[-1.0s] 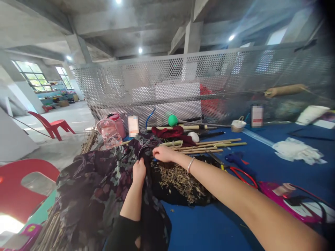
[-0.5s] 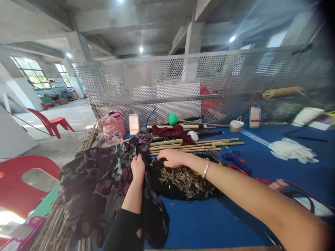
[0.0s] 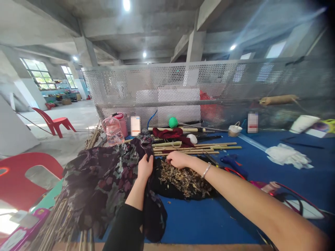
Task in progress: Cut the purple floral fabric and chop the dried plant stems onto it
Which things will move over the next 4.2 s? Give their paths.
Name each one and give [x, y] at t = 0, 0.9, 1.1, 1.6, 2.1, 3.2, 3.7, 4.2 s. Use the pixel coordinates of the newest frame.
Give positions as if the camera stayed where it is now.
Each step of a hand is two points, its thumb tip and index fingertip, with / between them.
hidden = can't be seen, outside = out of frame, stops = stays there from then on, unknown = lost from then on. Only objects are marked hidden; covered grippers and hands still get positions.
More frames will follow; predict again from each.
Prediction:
black cloth: [186, 188] [186, 188] [186, 188] [186, 188] [196, 190] [166, 172] [163, 170] [170, 175]
pile of chopped dried plant stems: [184, 180] [190, 177] [189, 179] [192, 177] [194, 174] [142, 179] [141, 176] [142, 174]
left hand: [152, 155]/[150, 153] [188, 160]/[181, 156] [185, 158]/[184, 157] [186, 155]/[189, 155] [191, 150]/[193, 151] [136, 159]/[140, 164] [134, 154]/[137, 159] [177, 176]/[168, 171]
right hand: [172, 161]/[168, 165] [196, 157]/[191, 157] [190, 159]/[186, 158] [194, 157]/[190, 156] [196, 153]/[190, 153] [138, 161]/[140, 160] [137, 153]/[137, 157] [179, 170]/[184, 177]

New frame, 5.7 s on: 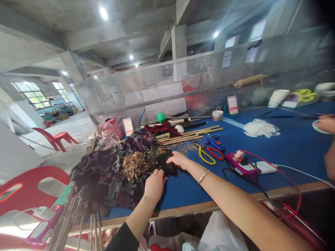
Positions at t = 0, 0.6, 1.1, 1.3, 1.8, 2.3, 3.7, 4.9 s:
black cloth: [163, 164] [178, 161] [186, 159] [188, 160] [180, 157] [173, 155] [182, 156] [182, 157]
left hand: [166, 178]/[163, 177] [148, 161]/[149, 161] [141, 158]/[133, 155] [169, 157]/[165, 152] [193, 176]/[188, 167] [190, 172]/[187, 167] stops
right hand: [167, 161]/[168, 158] [193, 151]/[190, 143] [199, 154]/[199, 148] [192, 144]/[187, 142] [165, 145]/[157, 145] [166, 146]/[161, 146] [188, 139]/[187, 141] [205, 148]/[205, 143]

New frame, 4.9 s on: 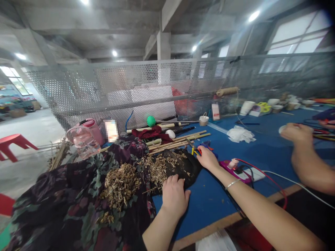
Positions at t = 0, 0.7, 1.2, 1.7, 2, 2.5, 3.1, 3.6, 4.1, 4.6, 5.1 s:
black cloth: [178, 167] [176, 167] [176, 168] [178, 167] [178, 167] [178, 167] [178, 167] [178, 167] [183, 172] [182, 173] [176, 172]
left hand: [190, 190]/[185, 180] [190, 191]/[185, 182] [190, 192]/[185, 182] [190, 192]/[184, 185] [197, 202]/[189, 196] [142, 211]/[145, 206] [137, 214]/[141, 211] [139, 210]/[141, 207] [172, 179]/[172, 176] [151, 166]/[149, 168] [137, 161]/[139, 164]
right hand: [199, 155]/[198, 150] [180, 146]/[181, 147] [182, 154]/[179, 156] [148, 165]/[146, 167] [155, 177]/[152, 160] [154, 176]/[152, 174] [121, 167]/[119, 168] [105, 181]/[104, 173] [186, 155]/[186, 156] [162, 155]/[159, 156] [153, 154]/[146, 154]

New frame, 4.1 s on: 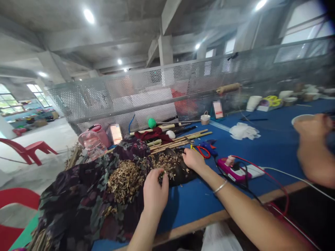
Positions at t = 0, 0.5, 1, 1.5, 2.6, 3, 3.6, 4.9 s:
black cloth: [179, 169] [178, 170] [173, 169] [172, 160] [182, 165] [181, 168] [179, 168] [171, 166]
left hand: [164, 174]/[165, 172] [149, 164]/[149, 166] [137, 160]/[139, 163] [133, 160]/[135, 162] [171, 169]/[166, 158] [175, 173]/[159, 157] [160, 173]/[157, 170] [155, 177]/[156, 176]
right hand: [182, 154]/[183, 155] [160, 155]/[157, 155] [152, 153]/[146, 154] [151, 185]/[147, 180] [190, 155]/[190, 154] [180, 153]/[178, 150] [167, 154]/[163, 154] [162, 167]/[160, 163]

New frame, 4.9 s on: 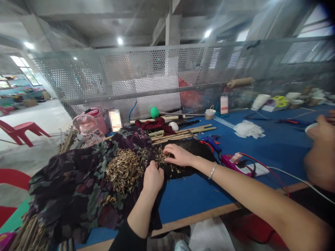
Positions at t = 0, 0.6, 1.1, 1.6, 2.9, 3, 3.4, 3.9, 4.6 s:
left hand: [158, 168]/[159, 168] [158, 169]/[159, 168] [158, 170]/[160, 169] [162, 171]/[164, 162] [157, 170]/[154, 159] [157, 170]/[154, 160] [157, 170]/[155, 160] [162, 172]/[164, 165] [178, 183]/[183, 182]
right hand: [166, 159]/[164, 155] [161, 167]/[159, 158] [168, 151]/[170, 153] [115, 157]/[116, 157] [164, 157]/[161, 154] [164, 156]/[162, 154] [171, 153]/[174, 151] [172, 149]/[175, 153] [165, 152]/[163, 151]

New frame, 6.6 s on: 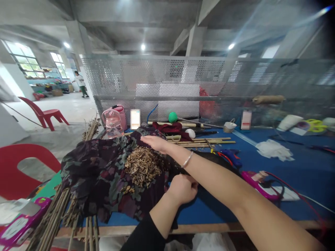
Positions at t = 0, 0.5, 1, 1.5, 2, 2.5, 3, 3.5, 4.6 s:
purple floral fabric: [114, 174] [114, 174] [114, 174] [114, 174] [114, 174] [114, 173] [130, 186] [127, 174] [118, 163]
black cloth: [207, 162] [216, 170] [208, 172] stops
pile of chopped dried plant stems: [143, 166] [143, 166] [143, 166] [143, 166] [143, 166] [143, 166] [162, 174] [153, 172] hidden
left hand: [196, 187]/[201, 188] [180, 173]/[180, 172] [187, 177]/[184, 174] [187, 176]/[185, 171] [182, 177]/[182, 178] [160, 205]/[160, 201] [209, 222]/[204, 205] [145, 215]/[149, 206] [155, 147]/[155, 151]
right hand: [142, 140]/[141, 143] [189, 181]/[183, 174] [202, 165]/[198, 165] [196, 169]/[192, 166] [195, 159]/[192, 160] [163, 172]/[150, 167] [209, 196]/[196, 198] [172, 163]/[166, 164] [160, 151]/[156, 153]

